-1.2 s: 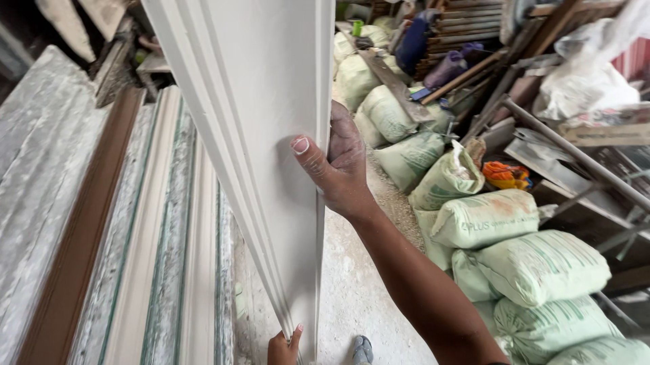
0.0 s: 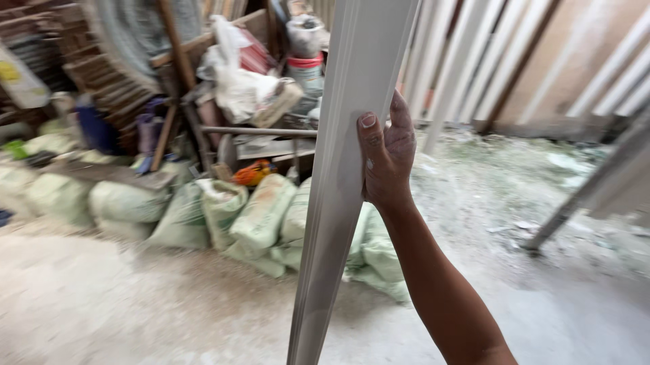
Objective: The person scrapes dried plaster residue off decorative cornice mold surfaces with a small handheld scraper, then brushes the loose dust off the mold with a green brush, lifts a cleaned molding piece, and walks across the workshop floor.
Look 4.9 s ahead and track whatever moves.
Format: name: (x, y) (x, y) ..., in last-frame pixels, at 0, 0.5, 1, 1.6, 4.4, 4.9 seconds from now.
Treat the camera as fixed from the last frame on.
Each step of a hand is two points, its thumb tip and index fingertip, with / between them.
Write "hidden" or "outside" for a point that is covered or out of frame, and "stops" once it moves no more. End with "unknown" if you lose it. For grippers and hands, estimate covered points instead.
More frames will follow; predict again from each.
long white plaster cornice molding: (343, 167) (540, 132) (565, 120) (591, 86) outside outside
right hand: (369, 119)/(375, 85) (589, 76)/(588, 55) (632, 72)/(632, 60) outside outside outside

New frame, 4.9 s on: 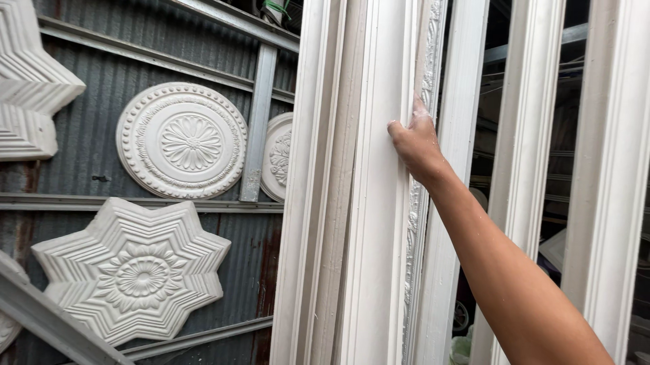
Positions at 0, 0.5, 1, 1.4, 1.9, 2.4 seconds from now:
long white plaster cornice molding: (380, 188) (377, 246) outside outside hidden hidden
right hand: (393, 124)/(412, 91) (391, 213)/(413, 183) outside unknown

